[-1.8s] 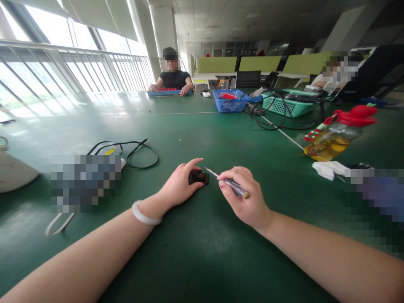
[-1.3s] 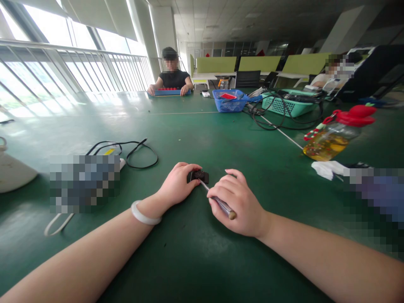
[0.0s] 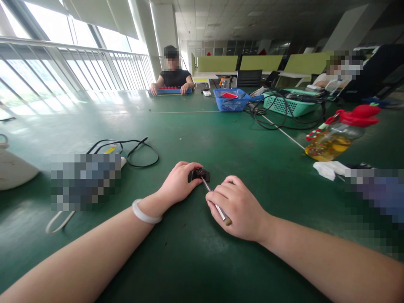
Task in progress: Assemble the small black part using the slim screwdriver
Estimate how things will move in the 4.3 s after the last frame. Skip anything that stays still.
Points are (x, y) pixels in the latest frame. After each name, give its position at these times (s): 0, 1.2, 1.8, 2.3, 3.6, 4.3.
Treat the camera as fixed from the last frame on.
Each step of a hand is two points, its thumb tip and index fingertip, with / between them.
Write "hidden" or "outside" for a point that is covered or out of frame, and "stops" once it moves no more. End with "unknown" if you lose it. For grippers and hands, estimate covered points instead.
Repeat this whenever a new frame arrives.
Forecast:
slim screwdriver: (217, 204) (224, 180) (229, 174) (231, 177) (227, 169) (221, 171)
flat black plastic frame: (199, 175) (199, 176) (199, 177) (199, 176) (190, 164) hidden
small black insert: (200, 173) (202, 163) (202, 163) (202, 163) (202, 163) (191, 169)
left hand: (198, 180)/(203, 168) (200, 180)/(204, 166) (200, 182)/(204, 170) (201, 183)/(202, 170) (186, 167)/(191, 156) (194, 169)/(195, 166)
right hand: (211, 201)/(209, 204) (218, 179)/(213, 181) (226, 167)/(220, 176) (226, 169)/(221, 179) (222, 171)/(222, 172) (222, 171)/(217, 169)

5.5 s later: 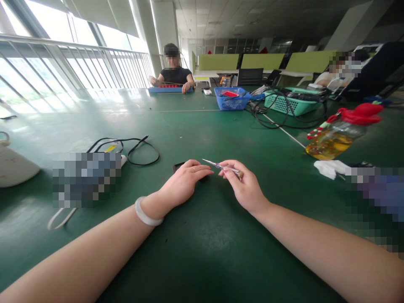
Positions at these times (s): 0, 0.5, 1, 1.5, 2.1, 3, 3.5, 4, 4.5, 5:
slim screwdriver: (223, 167) (226, 166) (226, 166) (225, 167) (226, 187) (221, 192) (217, 196) (220, 194) (221, 194) (222, 191)
flat black plastic frame: (178, 167) (187, 167) (202, 167) (202, 171) (200, 173) stops
left hand: (194, 176)/(214, 172) (182, 170)/(189, 156) (204, 175)/(201, 159) (203, 178)/(203, 164) (202, 178)/(201, 167) (200, 178)/(202, 167) (199, 177)/(202, 167) (200, 177)/(202, 166) stops
right hand: (225, 169)/(220, 167) (227, 167)/(223, 165) (228, 166)/(223, 165) (227, 170)/(222, 167) (221, 187)/(220, 192) (214, 191)/(212, 194) (211, 196)/(206, 196) (214, 193)/(210, 195) (216, 192)/(212, 195) (216, 190)/(212, 192)

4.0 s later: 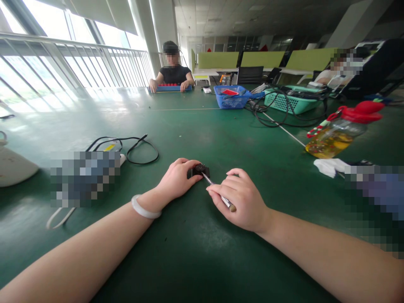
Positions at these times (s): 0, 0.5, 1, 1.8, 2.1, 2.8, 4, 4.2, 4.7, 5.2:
slim screwdriver: (219, 193) (220, 192) (221, 190) (220, 187) (221, 188) (219, 182) (231, 176) (231, 177) (223, 182) (234, 167)
flat black plastic frame: (199, 172) (198, 171) (198, 172) (198, 172) (198, 172) (198, 171) (199, 172) (199, 172) (200, 172) (198, 162)
small black insert: (200, 168) (201, 167) (201, 166) (201, 167) (201, 167) (204, 162) (209, 154) stops
left hand: (199, 175)/(202, 165) (200, 176)/(202, 164) (200, 176)/(202, 162) (200, 175)/(202, 163) (200, 175)/(202, 163) (200, 175)/(202, 161) (201, 177)/(202, 164) (201, 177)/(202, 164) (201, 177)/(203, 164) (196, 168)/(201, 156)
right hand: (213, 192)/(209, 194) (215, 191)/(211, 194) (216, 188)/(211, 191) (214, 187)/(210, 188) (216, 188)/(211, 190) (214, 185)/(210, 184) (227, 167)/(222, 179) (226, 168)/(222, 181) (218, 177)/(213, 185) (237, 165)/(225, 167)

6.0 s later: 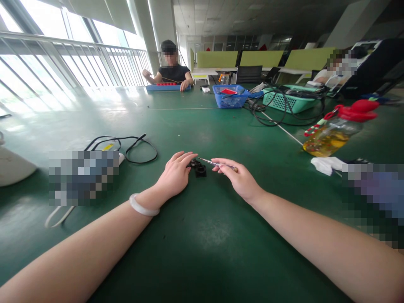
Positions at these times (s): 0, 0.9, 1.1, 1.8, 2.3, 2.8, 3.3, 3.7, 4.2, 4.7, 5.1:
slim screwdriver: (218, 164) (222, 164) (222, 163) (222, 165) (224, 163) (223, 185) (220, 188) (220, 188) (230, 171) (228, 160) (229, 160)
flat black plastic frame: (191, 164) hidden hidden (188, 164) (199, 171) (198, 172) (198, 171) (197, 171) (198, 172) stops
small black insert: (196, 162) (198, 164) (199, 166) (200, 169) (200, 169) (199, 168) (199, 169) stops
left hand: (188, 167)/(196, 155) (202, 164)/(201, 162) (204, 168)/(202, 165) (186, 166)/(190, 154) (200, 174)/(206, 158) (201, 176)/(202, 165) (201, 176)/(202, 165) (201, 177)/(202, 165) (202, 176)/(202, 165) (202, 177)/(203, 168) (203, 177)/(204, 170)
right hand: (219, 165)/(212, 161) (223, 161)/(216, 160) (223, 162)/(215, 160) (223, 162)/(216, 161) (224, 162)/(217, 160) (217, 183)/(214, 190) (213, 189)/(210, 192) (213, 187)/(210, 191) (225, 170)/(221, 173) (231, 157)/(228, 157) (232, 157)/(229, 158)

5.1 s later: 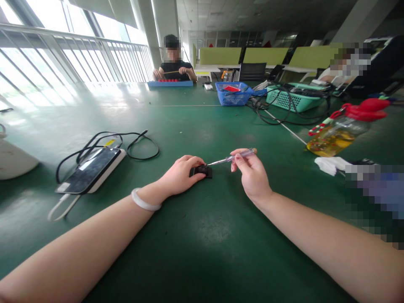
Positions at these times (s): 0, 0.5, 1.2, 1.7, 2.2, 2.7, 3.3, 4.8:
left hand: (205, 175)/(206, 167) (205, 177)/(208, 168) (207, 184)/(211, 172) stops
right hand: (236, 154)/(232, 155) (234, 154)/(232, 156) (241, 152)/(247, 135) (240, 151)/(248, 135) (237, 152)/(247, 136) (235, 153)/(241, 143) (239, 153)/(244, 145) (231, 154)/(238, 154)

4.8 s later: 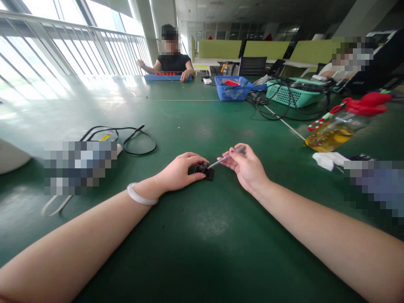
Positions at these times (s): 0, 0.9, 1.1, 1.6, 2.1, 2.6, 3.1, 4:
slim screwdriver: (227, 157) (232, 152) (234, 153) (232, 153) (233, 149) (235, 156) (230, 163) (230, 169)
small black insert: (204, 166) (205, 162) (205, 163) (206, 163) (207, 158) stops
left hand: (205, 176)/(209, 163) (205, 175)/(204, 146) (206, 175)/(206, 150) (205, 175)/(206, 157) (205, 174)/(208, 151) (204, 177)/(209, 164) stops
right hand: (230, 148)/(237, 149) (240, 144)/(249, 144) (243, 144)/(249, 143) (240, 144)/(247, 145) (240, 143)/(249, 144) (237, 152)/(242, 144) (226, 166)/(228, 151) (224, 176)/(226, 160)

